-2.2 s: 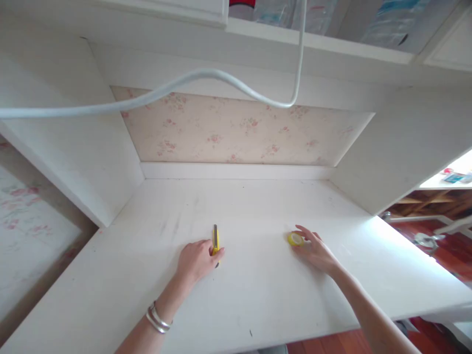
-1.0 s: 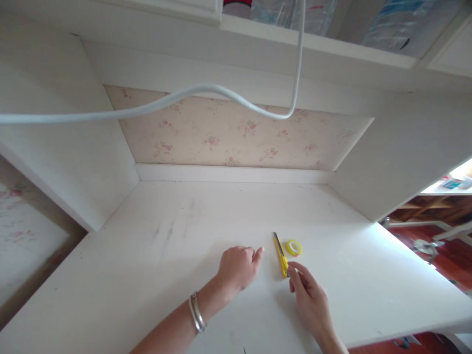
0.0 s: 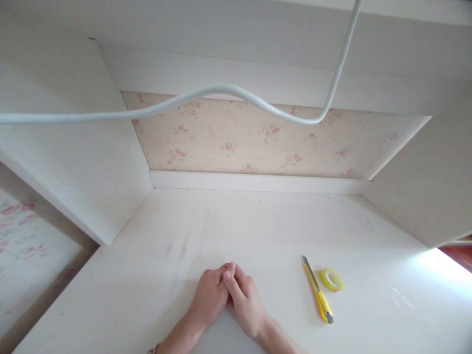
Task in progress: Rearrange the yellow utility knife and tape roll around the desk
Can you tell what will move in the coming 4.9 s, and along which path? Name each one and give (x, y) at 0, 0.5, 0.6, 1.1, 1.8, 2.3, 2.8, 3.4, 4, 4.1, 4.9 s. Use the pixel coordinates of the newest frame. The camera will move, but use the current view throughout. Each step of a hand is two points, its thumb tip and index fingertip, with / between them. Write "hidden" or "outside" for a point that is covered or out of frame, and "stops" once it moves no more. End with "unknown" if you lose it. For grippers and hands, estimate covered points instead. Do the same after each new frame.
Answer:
left hand: (233, 262)/(242, 285) (234, 264)/(240, 289) (234, 265)/(240, 289) (233, 267)/(238, 290) (234, 268)/(238, 291) (234, 268)/(237, 290) (233, 268)/(237, 290) (234, 268)/(238, 289) (233, 263)/(242, 283) (234, 263)/(242, 283) (246, 286)/(238, 301)
right hand: (226, 272)/(222, 284) (226, 274)/(220, 285) (226, 275)/(220, 285) (227, 274)/(221, 285) (226, 274)/(221, 285) (226, 274)/(221, 285) (226, 273)/(218, 280) (226, 273)/(218, 281) (227, 269)/(220, 281) (228, 270)/(219, 280) (341, 291)/(329, 263)

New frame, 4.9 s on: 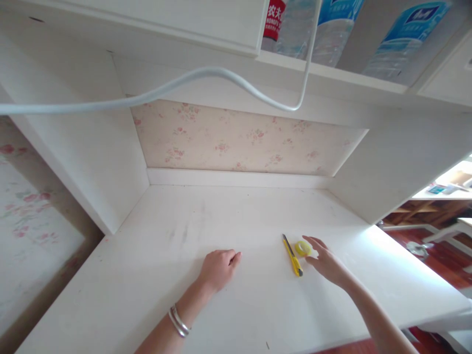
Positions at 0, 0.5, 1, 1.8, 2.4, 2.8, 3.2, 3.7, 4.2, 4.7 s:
yellow utility knife: (293, 256) (243, 245) (202, 230) (209, 228) (204, 225) (203, 226) (203, 226) (203, 226) (205, 225) (193, 224)
yellow tape roll: (304, 246) (253, 244) (226, 233) (226, 234) (220, 238) (218, 242) (216, 243) (211, 241) (207, 237) (196, 233)
yellow tape roll: (302, 250) (252, 247) (226, 236) (225, 237) (220, 242) (217, 248) (215, 248) (211, 246) (207, 242) (195, 238)
left hand: (241, 253)/(234, 267) (248, 269)/(247, 256) (217, 243)/(218, 243) (207, 241)/(212, 235) (204, 243)/(211, 232) (223, 247)/(224, 234) (219, 246)/(223, 235) (213, 244)/(219, 231) (209, 242)/(214, 229) (199, 237)/(200, 224)
right hand: (309, 254)/(302, 237) (252, 250)/(252, 236) (228, 243)/(230, 224) (227, 242)/(230, 227) (224, 246)/(226, 231) (227, 249)/(223, 231) (225, 248)/(221, 232) stops

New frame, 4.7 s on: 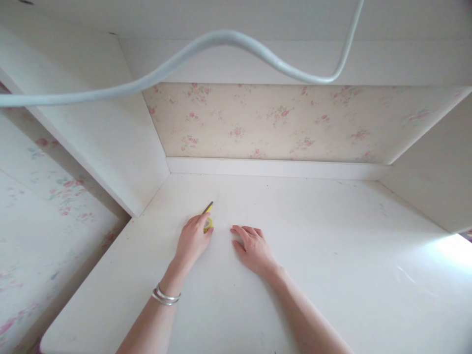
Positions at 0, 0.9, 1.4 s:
yellow tape roll: (207, 223) (205, 203) (202, 199)
left hand: (210, 228)/(211, 214) (204, 207)/(205, 196) (205, 217)/(206, 204)

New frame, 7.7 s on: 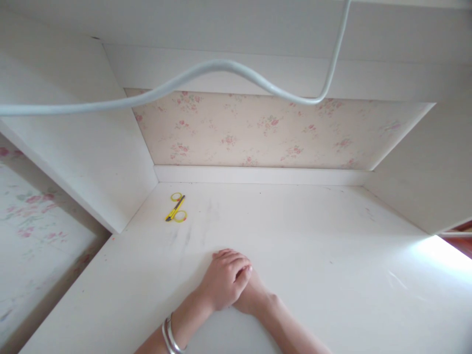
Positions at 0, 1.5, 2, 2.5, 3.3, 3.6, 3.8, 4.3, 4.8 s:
yellow utility knife: (176, 208) (176, 208) (176, 208) (176, 208) (177, 207) (178, 203) (183, 207) (211, 231) (208, 245)
yellow tape roll: (176, 197) (176, 197) (176, 197) (176, 197) (176, 198) (176, 198) (179, 203) (209, 230) (205, 231)
yellow tape roll: (180, 215) (180, 215) (180, 215) (180, 215) (180, 215) (181, 218) (186, 222) (220, 249) (220, 251)
left hand: (249, 267)/(254, 271) (249, 267)/(254, 272) (249, 268)/(254, 271) (249, 267)/(255, 271) (178, 209)/(181, 197) (180, 212)/(182, 202) (185, 218)/(187, 208) (218, 247)/(219, 234) (199, 233)/(209, 224)

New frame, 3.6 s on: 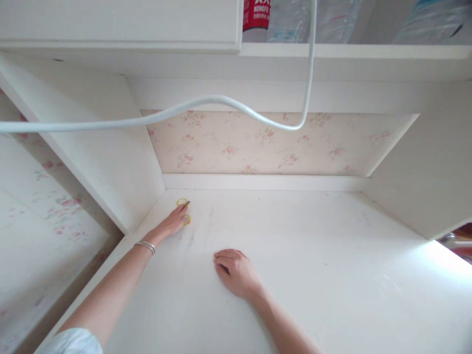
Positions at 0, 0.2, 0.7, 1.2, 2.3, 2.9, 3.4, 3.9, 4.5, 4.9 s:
yellow utility knife: (184, 207) (188, 211) (213, 233) (211, 245) (212, 244) (247, 265) (244, 269) stops
yellow tape roll: (182, 203) (184, 207) (211, 231) (207, 233) (213, 231) (232, 245) (234, 247) stops
yellow tape roll: (186, 220) (191, 225) (221, 249) (220, 250) (221, 252) (257, 254) (256, 259) stops
left hand: (186, 216)/(187, 206) (190, 221)/(192, 212) (219, 247)/(220, 236) (202, 234)/(211, 227) (212, 240)/(217, 235) (245, 262)/(247, 251) (235, 260)/(238, 252) (232, 254)/(237, 250) (236, 258)/(234, 256) (224, 262)/(235, 242)
right hand: (220, 265)/(212, 266) (220, 264)/(212, 267) (233, 259)/(225, 257) (233, 258)/(225, 256) (227, 266)/(218, 257) (257, 262)/(255, 250) (255, 266)/(255, 251) (260, 270)/(255, 248) (254, 269)/(255, 248) (253, 268)/(255, 248)

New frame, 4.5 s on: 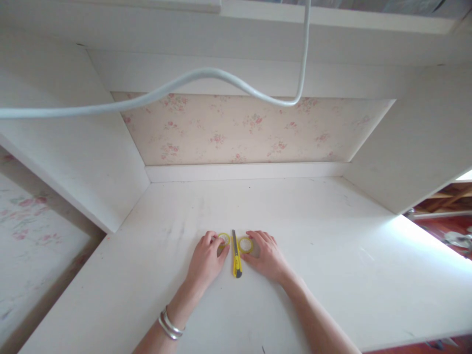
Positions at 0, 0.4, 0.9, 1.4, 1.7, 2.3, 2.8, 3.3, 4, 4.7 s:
yellow tape roll: (223, 240) (223, 239) (223, 239) (221, 240) (230, 239) (246, 242) (247, 243) (247, 243) (245, 244) (266, 236)
yellow tape roll: (246, 244) (246, 244) (246, 244) (246, 244) (245, 244) (249, 246) (246, 247) (245, 246) (245, 248) (265, 239)
left hand: (227, 246)/(226, 244) (216, 251)/(226, 231) (216, 246)/(225, 241) (225, 246)/(223, 244) (228, 243)/(232, 240) (245, 248)/(251, 247) (226, 241)/(231, 241) (226, 243)/(232, 243) (227, 245)/(232, 244) (234, 246)/(229, 257)
right hand: (245, 255)/(246, 235) (245, 254)/(246, 235) (245, 253)/(245, 235) (246, 253)/(245, 236) (254, 255)/(247, 232) (253, 254)/(247, 232) (249, 253)/(246, 234) (250, 252)/(247, 232) (247, 254)/(244, 233) (265, 244)/(268, 225)

